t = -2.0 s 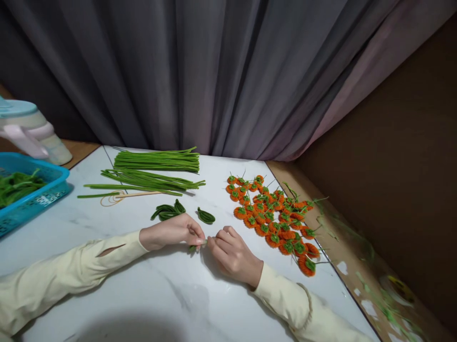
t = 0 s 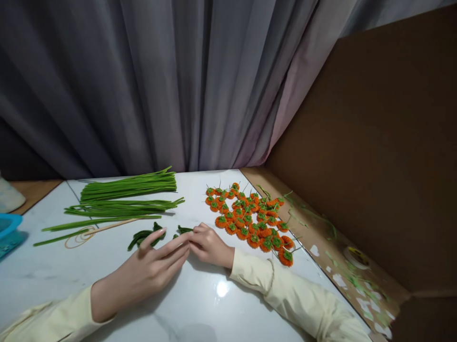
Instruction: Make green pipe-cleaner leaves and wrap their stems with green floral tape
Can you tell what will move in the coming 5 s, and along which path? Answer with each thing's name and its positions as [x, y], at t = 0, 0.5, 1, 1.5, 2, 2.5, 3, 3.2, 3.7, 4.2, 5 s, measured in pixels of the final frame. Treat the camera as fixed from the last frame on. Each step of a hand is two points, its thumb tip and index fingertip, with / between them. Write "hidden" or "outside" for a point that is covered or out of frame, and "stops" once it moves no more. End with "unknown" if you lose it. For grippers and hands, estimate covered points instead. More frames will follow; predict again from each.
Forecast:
dark green pipe-cleaner leaf: hidden hidden [170, 246] [171, 243] [174, 252] [171, 261] [166, 266] [167, 268] [168, 276] [168, 286] [167, 280]
left hand: [176, 256]/[191, 254] [171, 239]/[179, 245] [176, 242]/[173, 254] [185, 241]/[181, 246] [184, 233]/[180, 247] [188, 235]/[181, 251] [187, 238]/[177, 256] [186, 240]/[178, 259] [183, 249]/[180, 264] [185, 259]/[180, 274] [183, 250]/[177, 267]
right hand: [187, 242]/[188, 248] [183, 244]/[184, 247] [183, 250]/[180, 253] [187, 243]/[182, 246] [179, 246]/[182, 242] [180, 244]/[182, 248] [180, 252]/[178, 255] [178, 254]/[179, 258] [180, 258]/[180, 268] [184, 265]/[193, 270] [180, 258]/[185, 268]

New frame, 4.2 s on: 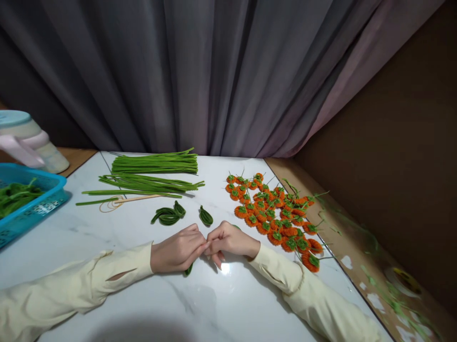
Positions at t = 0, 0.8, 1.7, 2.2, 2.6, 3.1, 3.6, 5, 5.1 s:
dark green pipe-cleaner leaf: [189, 268] [188, 262] [187, 261] [187, 261] [186, 259] [184, 233] [194, 233] [199, 248] [199, 249]
left hand: [206, 245]/[200, 259] [205, 236]/[197, 251] [205, 233]/[197, 249] [204, 233]/[196, 249] [203, 235]/[196, 247] [200, 210]/[201, 227] [206, 209]/[211, 225] [201, 221]/[197, 228] [201, 222]/[197, 229]
right hand: [205, 251]/[213, 258] [203, 244]/[206, 255] [205, 243]/[206, 254] [207, 243]/[206, 254] [204, 241]/[205, 255] [203, 234]/[198, 247] [195, 239]/[191, 243] [201, 251]/[214, 261] [201, 252]/[216, 261]

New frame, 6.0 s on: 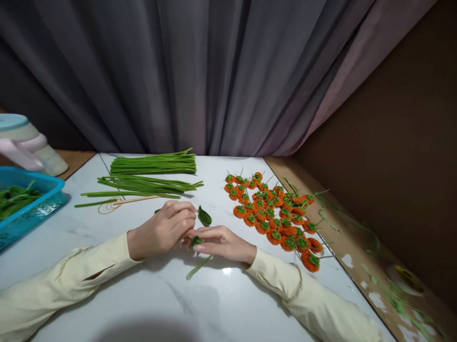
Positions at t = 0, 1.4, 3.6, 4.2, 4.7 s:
dark green pipe-cleaner leaf: [196, 242] [198, 222] hidden hidden hidden
left hand: [192, 226]/[193, 230] [194, 213]/[191, 228] outside [153, 227]/[154, 204] [154, 211]/[157, 211]
right hand: [195, 251]/[188, 252] [206, 238]/[194, 234] [228, 274]/[214, 262] [182, 273]/[190, 272] [193, 238]/[199, 239]

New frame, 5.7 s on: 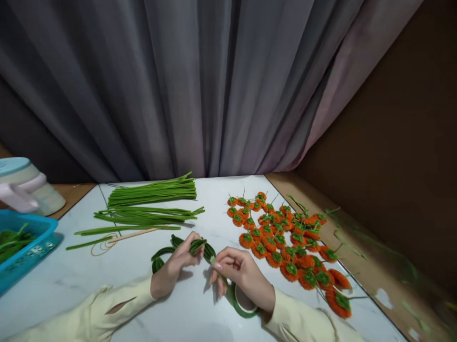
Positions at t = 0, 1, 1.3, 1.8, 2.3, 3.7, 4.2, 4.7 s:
dark green pipe-cleaner leaf: [197, 247] [196, 257] [195, 258] hidden hidden [203, 263] stops
left hand: [196, 256]/[199, 251] [197, 264]/[211, 262] [196, 263]/[211, 265] [195, 264]/[215, 265] [195, 265]/[212, 262] [203, 260]/[211, 264] stops

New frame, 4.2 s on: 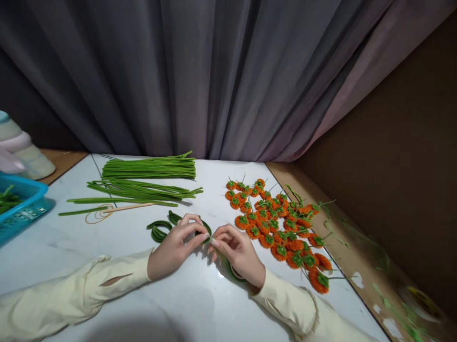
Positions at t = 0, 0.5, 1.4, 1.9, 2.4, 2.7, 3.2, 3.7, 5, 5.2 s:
dark green pipe-cleaner leaf: [201, 237] [200, 238] [200, 237] [202, 244] [202, 246] [198, 250] [192, 258] [194, 254] [189, 264] [195, 255]
left hand: [205, 233]/[207, 238] [203, 233]/[206, 238] [203, 234]/[206, 237] [206, 237]/[204, 244] [210, 237]/[209, 242] [207, 244]/[213, 243] [207, 246]/[210, 248] [206, 249]/[208, 250] [201, 261]/[199, 261] [205, 237]/[205, 237]
right hand: [212, 240]/[215, 241] [210, 241]/[215, 238] [209, 244]/[213, 245] [210, 247]/[206, 248] [213, 248]/[209, 255] [213, 242]/[212, 250] [211, 247]/[210, 254] [208, 250]/[207, 256] [209, 269]/[203, 278] [206, 263]/[203, 273]

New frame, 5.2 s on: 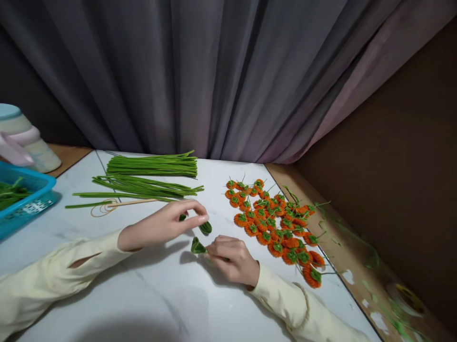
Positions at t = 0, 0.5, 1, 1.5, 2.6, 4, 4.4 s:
left hand: [208, 229]/[207, 230] [200, 240]/[204, 251] [199, 240]/[204, 251] [203, 232]/[206, 241] [208, 239]/[206, 243] [212, 235]/[209, 231] [200, 235]/[206, 245]
right hand: [209, 254]/[205, 263] [207, 251]/[206, 258] [209, 252]/[205, 257] [207, 243]/[206, 247] [210, 249]/[209, 256] [210, 247]/[213, 254] [210, 244]/[212, 248]

